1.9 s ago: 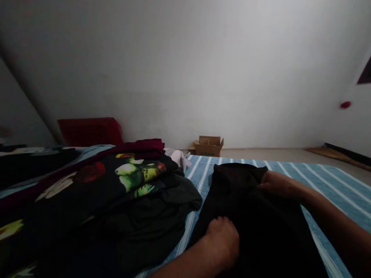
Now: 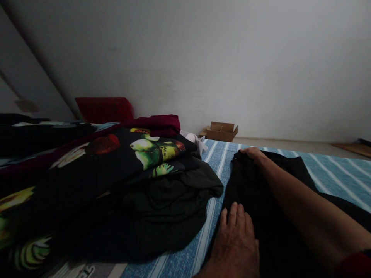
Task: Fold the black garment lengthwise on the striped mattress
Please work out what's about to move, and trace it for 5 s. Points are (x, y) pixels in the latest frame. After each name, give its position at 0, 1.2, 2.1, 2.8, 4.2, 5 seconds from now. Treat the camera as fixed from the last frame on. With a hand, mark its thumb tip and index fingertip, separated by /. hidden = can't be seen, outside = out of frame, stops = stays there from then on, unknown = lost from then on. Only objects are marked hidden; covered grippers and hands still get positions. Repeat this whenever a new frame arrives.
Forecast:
long black garment: (278, 220) (279, 221) (278, 221) (288, 229) outside outside
left hand: (258, 241)/(250, 216) (260, 241)/(250, 216) (259, 239)/(250, 214) (245, 234)/(246, 210) unknown

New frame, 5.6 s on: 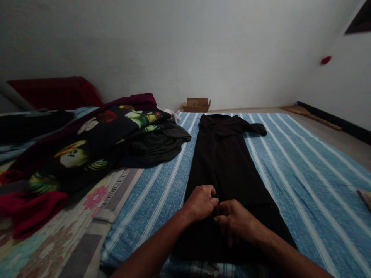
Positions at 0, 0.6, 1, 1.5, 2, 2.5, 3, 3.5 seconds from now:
left hand: (215, 201)/(217, 200) (213, 201)/(219, 190) (215, 205)/(217, 190) (214, 207)/(217, 190) (217, 212)/(219, 191) (218, 211)/(219, 191) (218, 214)/(220, 193) (215, 206)/(219, 189)
right hand: (215, 221)/(214, 222) (223, 221)/(220, 217) (222, 221)/(219, 219) (214, 150)/(216, 155) (215, 149)/(216, 149) (210, 160)/(214, 158) (210, 160)/(213, 157) (221, 184)/(222, 177)

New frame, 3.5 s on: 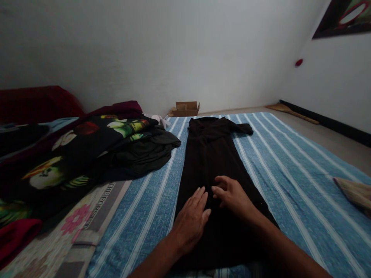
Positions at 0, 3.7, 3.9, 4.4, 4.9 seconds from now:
long black garment: (216, 170) (206, 161) (205, 159) (206, 158) (205, 153)
left hand: (207, 212)/(211, 194) (201, 182)/(202, 175) (195, 157)/(196, 150) (200, 154)/(197, 147) (193, 136)/(192, 132)
right hand: (212, 189)/(213, 181) (202, 145)/(203, 148) (203, 147)/(203, 147) (205, 147)/(205, 149) (201, 129)/(201, 131)

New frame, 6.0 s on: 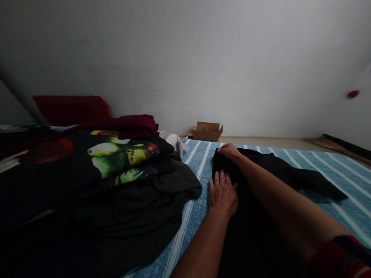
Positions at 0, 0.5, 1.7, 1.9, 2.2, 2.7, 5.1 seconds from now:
long black garment: (255, 220) (258, 223) (261, 225) (260, 227) (263, 225) (257, 222) (260, 223)
left hand: (235, 184)/(228, 174) (236, 185)/(228, 174) (231, 182)/(224, 174) (232, 184)/(224, 174) (231, 183)/(224, 175) (227, 164)/(224, 158) (230, 161)/(223, 158)
right hand: (217, 150)/(219, 152) (217, 148)/(217, 147) (216, 164)/(213, 163) (217, 165)/(213, 161) (239, 156)/(235, 155) (273, 169)/(266, 152) outside

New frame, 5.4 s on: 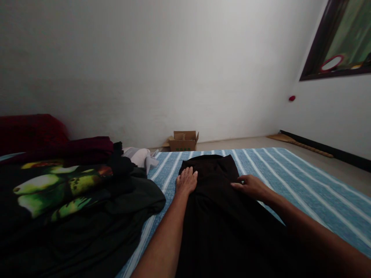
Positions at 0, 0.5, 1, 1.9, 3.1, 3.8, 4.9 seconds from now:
long black garment: (223, 224) (223, 224) (225, 226) (224, 238) (222, 245) (221, 245) (220, 251)
left hand: (196, 172)/(192, 168) (201, 173)/(196, 167) (204, 172)/(197, 168) (200, 177)/(201, 174) (203, 186)/(203, 181) (200, 187)/(202, 182) (195, 189)/(202, 181)
right hand: (232, 185)/(237, 188) (235, 190)/(241, 195) (236, 192)/(244, 198) (257, 212)/(259, 214) (289, 265)/(284, 220) outside outside

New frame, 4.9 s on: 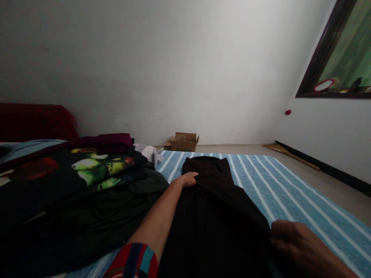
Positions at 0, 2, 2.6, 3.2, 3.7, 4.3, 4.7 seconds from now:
long black garment: (212, 225) (211, 217) (208, 215) (210, 213) (210, 211) stops
left hand: (195, 183)/(201, 177) (195, 185)/(199, 174) (195, 185)/(199, 175) (197, 173)/(196, 174) (203, 180)/(193, 183) (200, 191)/(199, 193) (198, 189)/(197, 188)

